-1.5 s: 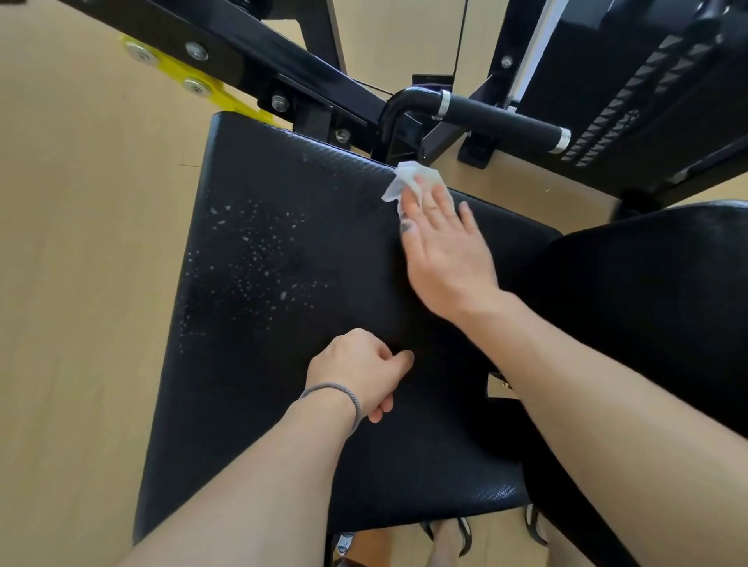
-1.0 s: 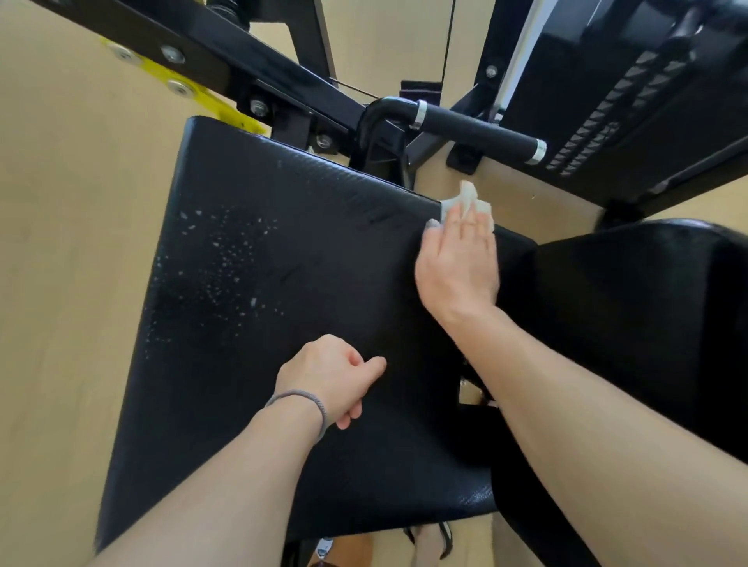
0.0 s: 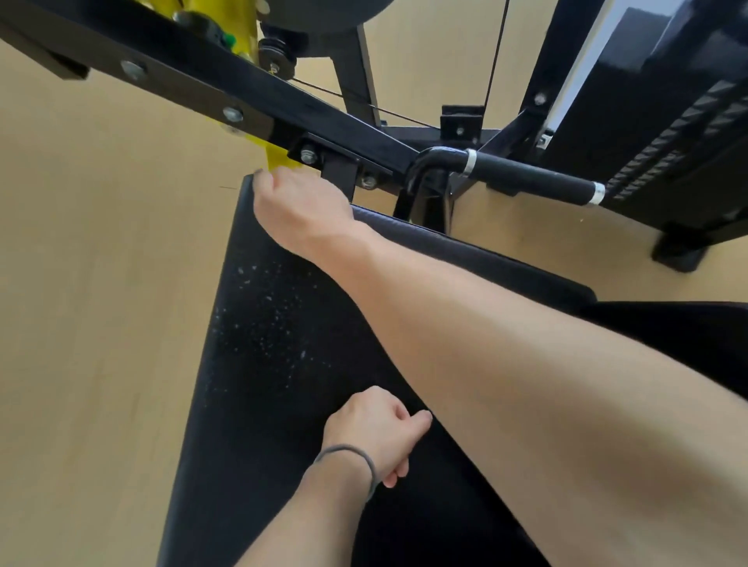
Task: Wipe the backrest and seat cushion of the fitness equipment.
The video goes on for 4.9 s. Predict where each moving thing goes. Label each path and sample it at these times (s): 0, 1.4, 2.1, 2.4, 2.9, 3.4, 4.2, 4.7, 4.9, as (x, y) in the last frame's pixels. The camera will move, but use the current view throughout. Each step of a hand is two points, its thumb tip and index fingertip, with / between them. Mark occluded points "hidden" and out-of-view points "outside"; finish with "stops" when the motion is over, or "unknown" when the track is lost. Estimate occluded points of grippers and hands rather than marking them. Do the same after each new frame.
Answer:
white wet wipe: hidden hidden hidden (504, 147) (484, 154) (463, 162) (544, 190) (540, 190) (579, 201)
left hand: (399, 426)/(399, 459) (471, 266)/(456, 293) stops
right hand: (286, 186)/(277, 189) (480, 207)/(473, 155) (492, 192)/(497, 173) (505, 203)/(511, 138) (471, 208)/(479, 159) (473, 156)/(478, 167) (539, 197)/(539, 185) (539, 198)/(546, 186) (591, 219)/(601, 205)

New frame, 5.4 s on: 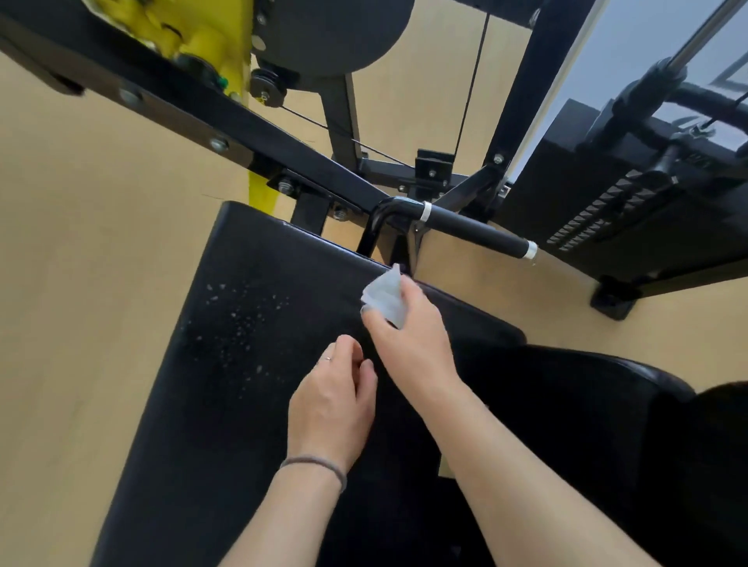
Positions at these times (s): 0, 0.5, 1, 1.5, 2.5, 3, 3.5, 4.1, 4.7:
white wet wipe: (386, 296) (307, 355) (286, 429) (246, 458) (214, 381) (220, 315) (243, 335) (273, 323) (222, 190)
left hand: (370, 355)/(362, 367) (293, 479)/(253, 486) (285, 492)/(253, 482) (229, 519)/(100, 488) (235, 535)/(105, 486) (245, 521)/(105, 485) (255, 463)/(103, 487) (257, 465)/(105, 482) (258, 461)/(113, 480)
right hand: (364, 304)/(395, 270) (295, 399)/(289, 353) (285, 473)/(275, 422) (256, 502)/(240, 453) (217, 412)/(202, 368) (206, 355)/(205, 311) (236, 383)/(226, 335) (273, 367)/(263, 321) (210, 219)/(225, 205)

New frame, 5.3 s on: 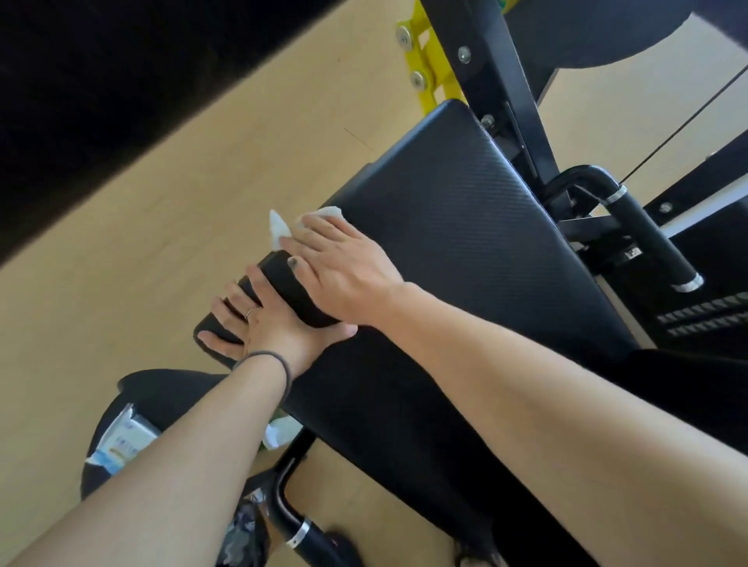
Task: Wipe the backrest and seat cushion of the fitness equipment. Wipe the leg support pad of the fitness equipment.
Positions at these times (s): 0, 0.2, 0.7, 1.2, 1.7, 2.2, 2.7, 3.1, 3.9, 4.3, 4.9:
white wet wipe: (298, 226) (355, 193) (222, 323) (203, 339) (356, 450) (295, 521) outside outside outside outside outside
left hand: (358, 318)/(250, 264) (301, 348)/(215, 289) (191, 383)/(204, 367) (287, 491)/(290, 512) (297, 492)/(292, 506) (210, 539)/(218, 508) outside outside outside outside outside
right hand: (302, 255)/(294, 243) (336, 224)/(341, 189) (227, 378)/(212, 332) (225, 394)/(210, 350) (381, 509)/(387, 464) (270, 502)/(277, 515) outside outside outside outside outside

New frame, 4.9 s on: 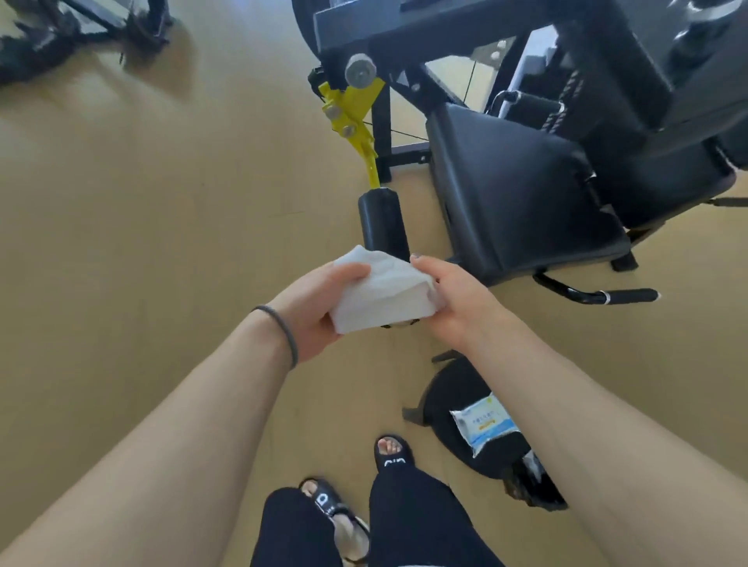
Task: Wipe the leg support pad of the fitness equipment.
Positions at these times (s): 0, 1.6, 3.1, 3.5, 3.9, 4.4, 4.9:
white wet wipe: (383, 292) (455, 237) (456, 223) (453, 217) (451, 209) (449, 199) (447, 189)
left hand: (368, 269)/(380, 265) (466, 241)/(473, 240) (440, 205)/(466, 229) (445, 183)/(472, 199) unknown
right hand: (408, 260)/(393, 266) (505, 267)/(514, 257) (504, 266)/(515, 257) (505, 264)/(516, 264) (460, 184)/(478, 179) (460, 184)/(478, 181) (462, 196)/(481, 190)

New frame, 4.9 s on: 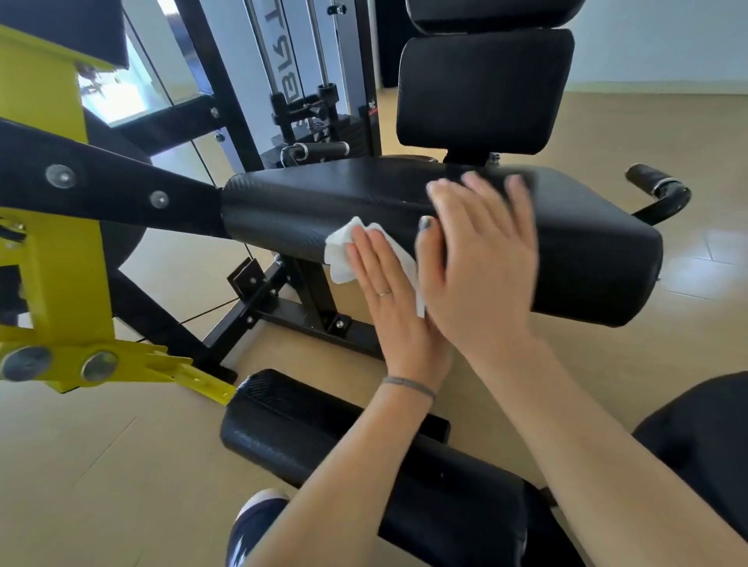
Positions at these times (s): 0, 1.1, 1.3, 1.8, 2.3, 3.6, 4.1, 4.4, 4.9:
white wet wipe: (368, 257) (550, 228) (368, 201) (419, 216) (473, 224) (526, 249) (411, 341) (456, 468) (480, 478)
left hand: (433, 269)/(372, 238) (584, 254)/(591, 219) (392, 197)/(390, 186) (446, 236)/(436, 194) (491, 259)/(493, 207) (564, 279)/(545, 231) (414, 334)/(423, 333) (470, 498)/(473, 462) (490, 502)/(501, 470)
right hand: (438, 211)/(444, 182) (660, 221)/(640, 190) (680, 237)/(648, 204) (653, 254)/(612, 231) (643, 269)/(600, 252) (634, 304)/(599, 276) (534, 423)/(520, 411) (516, 439)/(491, 444) (520, 439)/(493, 455)

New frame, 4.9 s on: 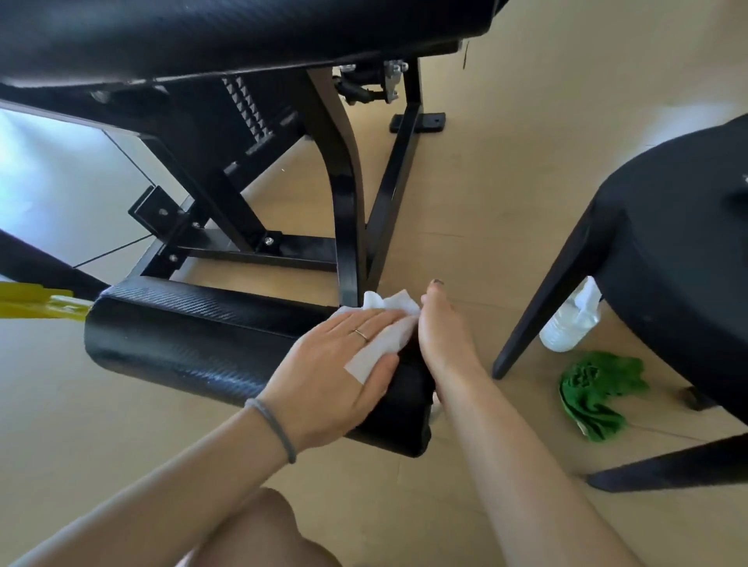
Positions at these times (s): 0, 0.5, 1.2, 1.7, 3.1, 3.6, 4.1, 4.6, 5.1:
white wet wipe: (381, 327) (403, 334) (301, 317) (267, 322) (206, 300) (260, 307) (226, 309) (108, 309) (188, 298)
left hand: (392, 349)/(408, 316) (425, 357)/(425, 319) (308, 337)/(320, 303) (276, 348)/(288, 307) (222, 317)/(234, 296) (275, 314)/(283, 294) (253, 322)/(255, 297) (140, 316)/(141, 292) (209, 314)/(223, 291)
right hand: (436, 283)/(407, 308) (431, 288)/(392, 315) (437, 285)/(408, 310) (352, 302)/(370, 339) (415, 309)/(402, 324) (418, 336)/(429, 299) (413, 338)/(421, 308) (411, 341)/(416, 312) (410, 366)/(413, 325)

